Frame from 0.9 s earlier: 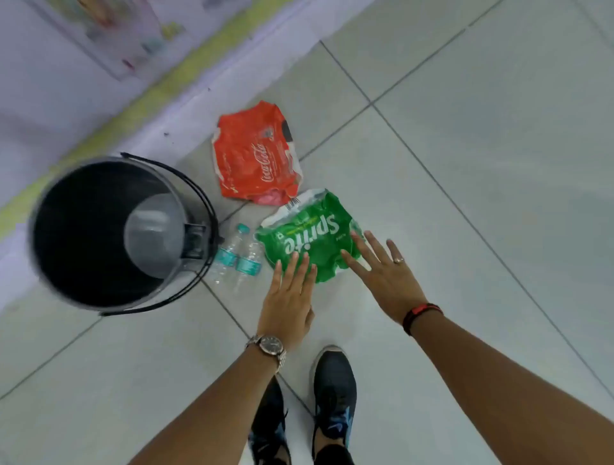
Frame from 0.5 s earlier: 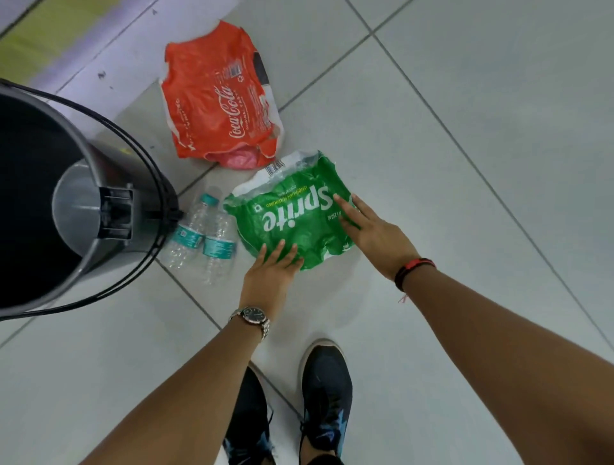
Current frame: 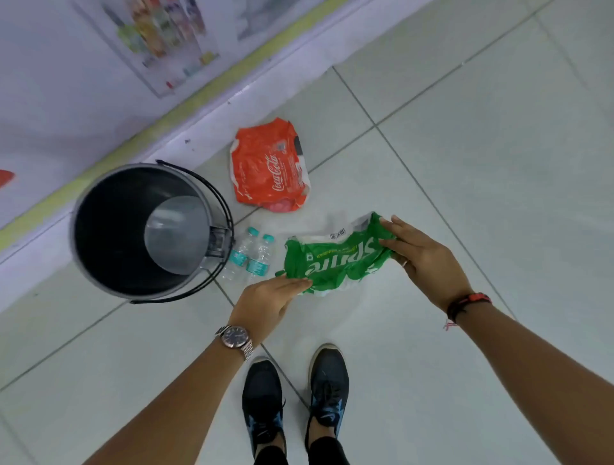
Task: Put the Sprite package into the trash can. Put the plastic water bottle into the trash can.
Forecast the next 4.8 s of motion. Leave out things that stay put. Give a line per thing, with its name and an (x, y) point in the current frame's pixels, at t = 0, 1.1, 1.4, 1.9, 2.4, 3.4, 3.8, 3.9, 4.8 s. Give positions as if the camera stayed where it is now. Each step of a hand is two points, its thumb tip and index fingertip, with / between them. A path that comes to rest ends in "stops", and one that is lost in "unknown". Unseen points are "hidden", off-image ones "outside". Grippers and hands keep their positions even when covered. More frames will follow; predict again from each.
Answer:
green Sprite package: (333, 257) (150, 224) stops
clear water bottle with teal label: (259, 262) (259, 262) (259, 262) (259, 262) (271, 278) (153, 248) stops
clear water bottle with teal label: (239, 256) (239, 256) (239, 256) (239, 256) (239, 256) (239, 256) (239, 256) (239, 256) (260, 271)
left hand: (282, 299)/(305, 284) (116, 278)/(123, 260) (130, 312)/(132, 284) (256, 292)/(243, 268) (257, 302)/(248, 276) (141, 288)/(123, 260) (244, 304)/(231, 276) (247, 295)/(232, 269) (243, 318)/(221, 276)
right hand: (394, 254)/(380, 240) (185, 246)/(184, 243) (218, 221)/(201, 206) (274, 261)/(252, 247) (296, 275)/(274, 261) (237, 226)/(214, 200) (257, 259)/(239, 228) (253, 258)/(231, 235) (286, 262)/(261, 245)

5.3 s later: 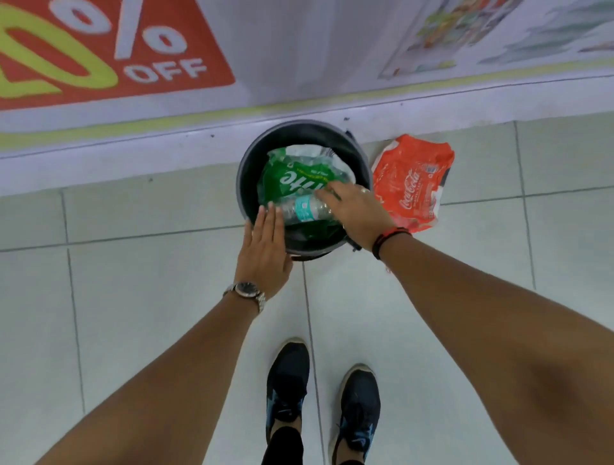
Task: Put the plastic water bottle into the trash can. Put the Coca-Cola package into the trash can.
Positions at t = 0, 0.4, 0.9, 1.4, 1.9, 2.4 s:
clear water bottle with teal label: (304, 208) (311, 220) (311, 220) (311, 220) (311, 220) hidden
red Coca-Cola package: (412, 182) (412, 182) (412, 182) (409, 187) (434, 100) (295, 180)
left hand: (287, 252)/(276, 211) (316, 267)/(299, 215) (399, 264)/(410, 229) (384, 245)/(388, 220) (399, 219)/(409, 163) (298, 258)/(293, 212)
right hand: (340, 209)/(321, 183) (383, 214)/(375, 179) (418, 239)/(409, 218) (407, 248)/(401, 226) (463, 194)/(447, 177) (330, 229)/(311, 210)

